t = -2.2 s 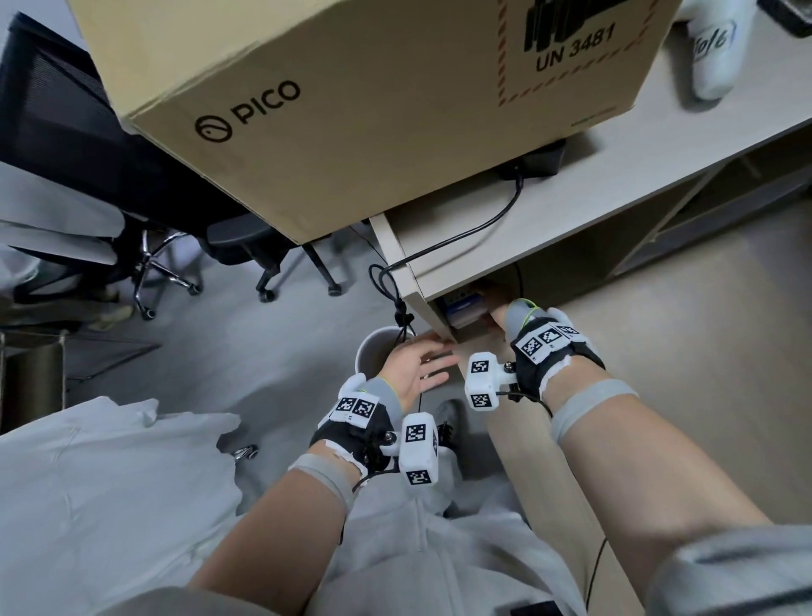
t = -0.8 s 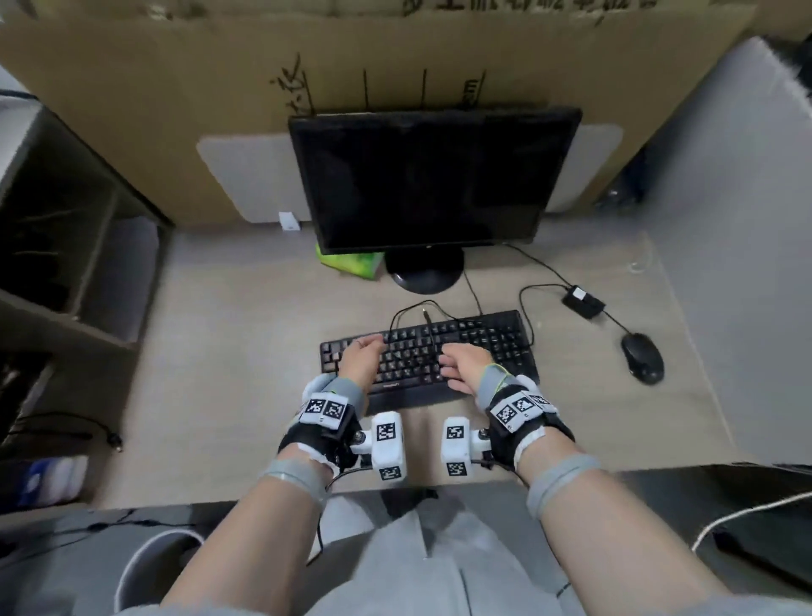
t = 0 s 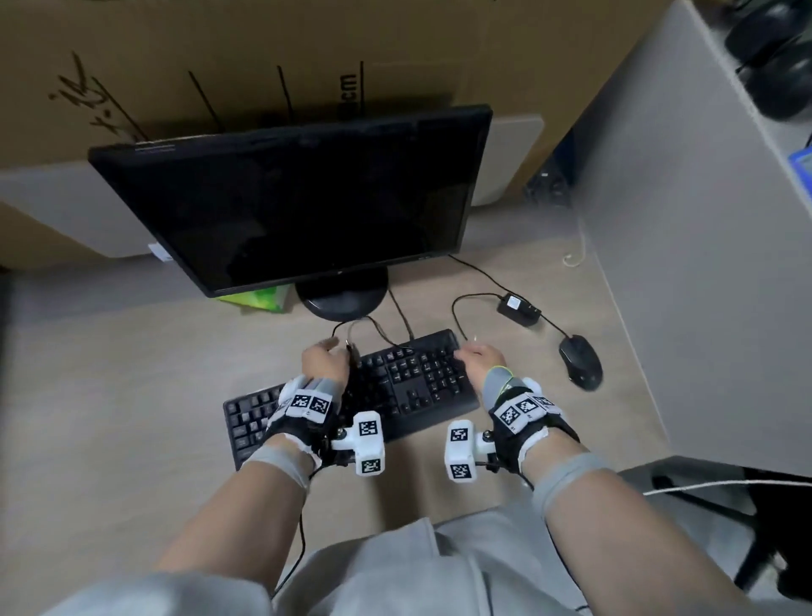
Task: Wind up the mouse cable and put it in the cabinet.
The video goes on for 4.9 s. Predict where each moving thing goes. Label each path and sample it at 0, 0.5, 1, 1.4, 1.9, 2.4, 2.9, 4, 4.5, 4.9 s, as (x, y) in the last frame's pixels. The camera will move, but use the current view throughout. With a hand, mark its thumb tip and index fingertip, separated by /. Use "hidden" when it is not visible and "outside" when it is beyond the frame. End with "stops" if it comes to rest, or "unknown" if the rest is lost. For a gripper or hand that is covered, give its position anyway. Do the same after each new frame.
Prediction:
small black hard drive with cable: (518, 309) (514, 309) (434, 341) (352, 379) (332, 380) (388, 349) (383, 372) (380, 379) (350, 377) (370, 369)
left hand: (343, 352)/(338, 344) (420, 328)/(424, 310) (419, 292)/(434, 306) (364, 330)/(378, 353) (295, 313)/(308, 306) (334, 256)/(351, 265) (354, 253)/(415, 317) (333, 265)/(413, 323) (307, 270)/(393, 329) (283, 262)/(383, 294)
right hand: (456, 355)/(460, 347) (511, 315)/(517, 313) (437, 346)/(433, 324) (376, 340)/(357, 314) (353, 372)/(368, 386) (378, 366)/(409, 370) (399, 259)/(423, 287) (396, 288)/(397, 290) (374, 365)/(372, 367) (399, 304)/(394, 307)

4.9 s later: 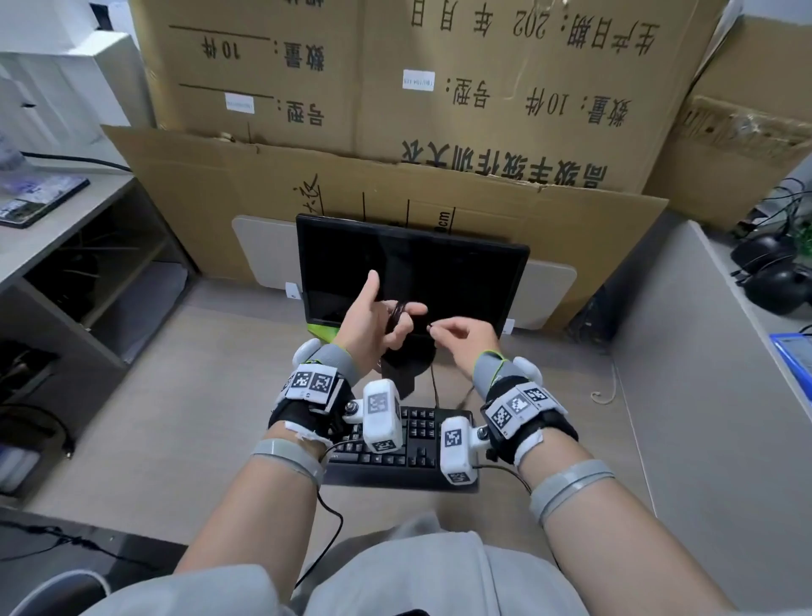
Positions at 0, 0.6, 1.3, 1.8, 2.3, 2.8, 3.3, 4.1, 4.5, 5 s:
small black hard drive with cable: (397, 371) (392, 379) (409, 357) (414, 356) (403, 369) (382, 379) (402, 358) (427, 348) (411, 356) (412, 350)
left hand: (376, 271)/(422, 313) (402, 292)/(426, 344) (401, 288)/(410, 307) (398, 286)/(409, 300) (406, 290)/(414, 323) (413, 323)/(424, 354) (416, 306)/(425, 323) (422, 311)/(428, 317) (419, 307)/(426, 307) (421, 309)/(434, 311)
right hand: (431, 332)/(427, 331) (427, 306)/(427, 306) (421, 319)/(418, 311) (415, 312)/(412, 307) (422, 306)/(420, 298) (460, 290)/(459, 290) (437, 306)/(436, 302) (435, 293)/(434, 290) (432, 314)/(433, 307) (444, 298)/(442, 286)

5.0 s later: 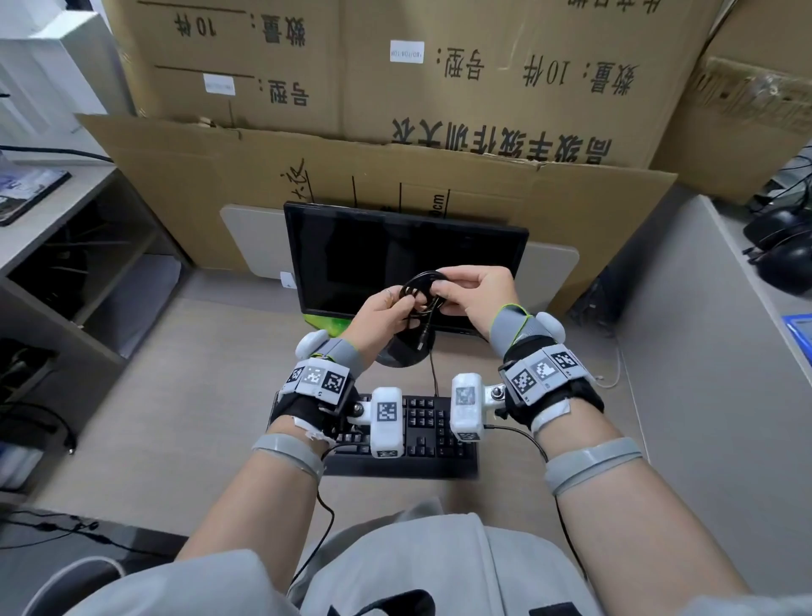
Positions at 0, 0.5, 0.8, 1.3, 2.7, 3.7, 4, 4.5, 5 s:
small black hard drive with cable: (403, 343) (396, 342) (399, 349) (410, 356) (533, 363) (515, 364) (473, 372) (425, 372) (425, 373)
white twist tie: (613, 382) (613, 382) (613, 382) (613, 382) (613, 382) (525, 308) (484, 311) (446, 311) (465, 313)
left hand: (413, 300)/(425, 302) (407, 293)/(422, 294) (412, 283)/(431, 289) (456, 313)/(430, 319) (548, 324)/(555, 338) (530, 325)/(530, 322) (496, 335)/(500, 343) (452, 323)/(464, 331) (461, 328)/(469, 331)
right hand: (436, 288)/(434, 276) (445, 284)/(444, 272) (438, 280)/(439, 269) (434, 288)/(438, 279) (585, 365)/(586, 365) (551, 340)/(553, 333) (513, 344)/(512, 337) (466, 313)/(465, 304) (470, 295)/(472, 291)

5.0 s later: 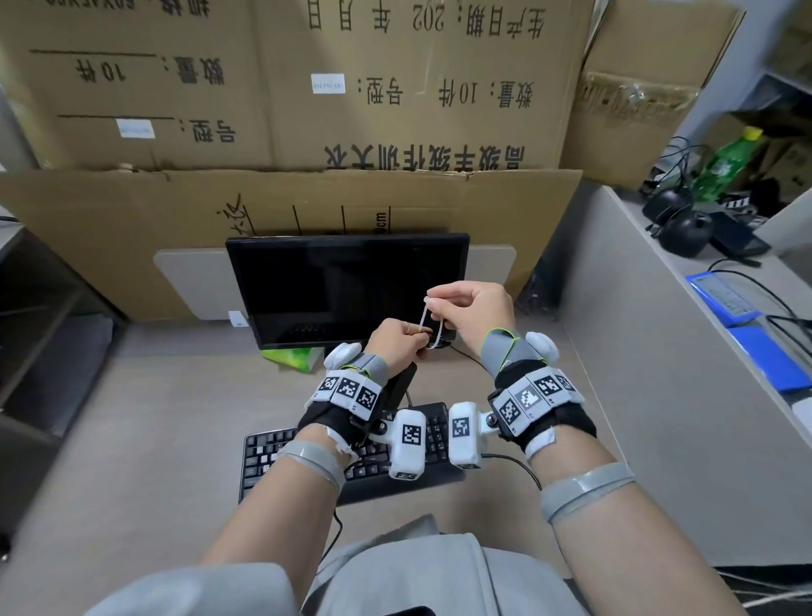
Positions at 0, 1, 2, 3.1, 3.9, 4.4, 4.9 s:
small black hard drive with cable: (398, 384) (405, 383) (313, 414) (83, 514) outside outside outside
white twist tie: (425, 320) (431, 336) (343, 322) (126, 431) hidden hidden hidden
left hand: (425, 334)/(433, 336) (427, 330)/(437, 345) (338, 345)/(332, 359) (47, 463)/(72, 463) outside outside outside
right hand: (430, 301)/(430, 296) (425, 317)/(422, 314) (327, 316)/(330, 328) (79, 447)/(88, 438) outside outside/(21, 473) (20, 486)/(41, 463)

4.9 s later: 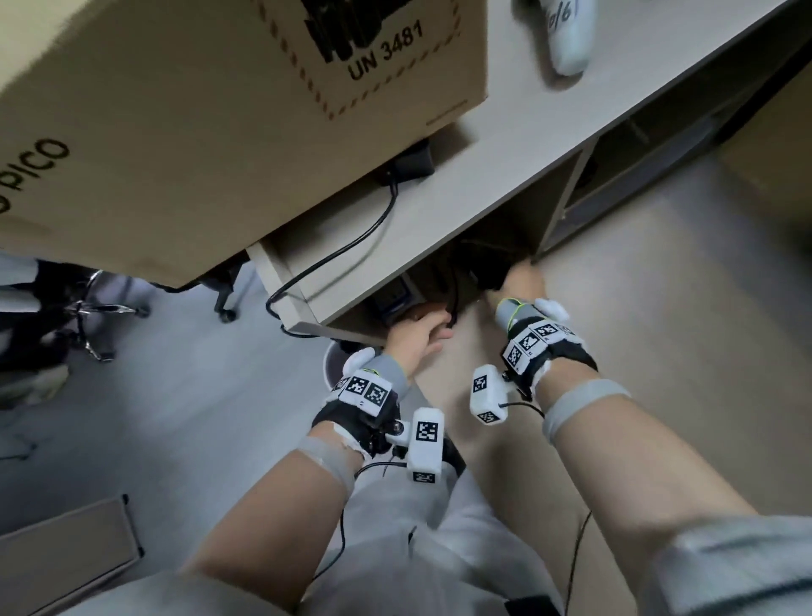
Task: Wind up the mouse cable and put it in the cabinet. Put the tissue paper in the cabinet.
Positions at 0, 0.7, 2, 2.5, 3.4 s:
small black hard drive with cable: (486, 264) (736, 129) (671, 118) (651, 96) (651, 96)
green tissue pack: outside outside outside outside (620, 357)
left hand: (442, 315)/(447, 316) (589, 241)/(556, 232) (551, 230)/(549, 240) (613, 309)/(622, 305) (602, 361)/(587, 340)
right hand: (491, 286)/(511, 270) (687, 158)/(733, 140) (656, 143)/(683, 122) (725, 336)/(753, 324) (677, 384)/(689, 365)

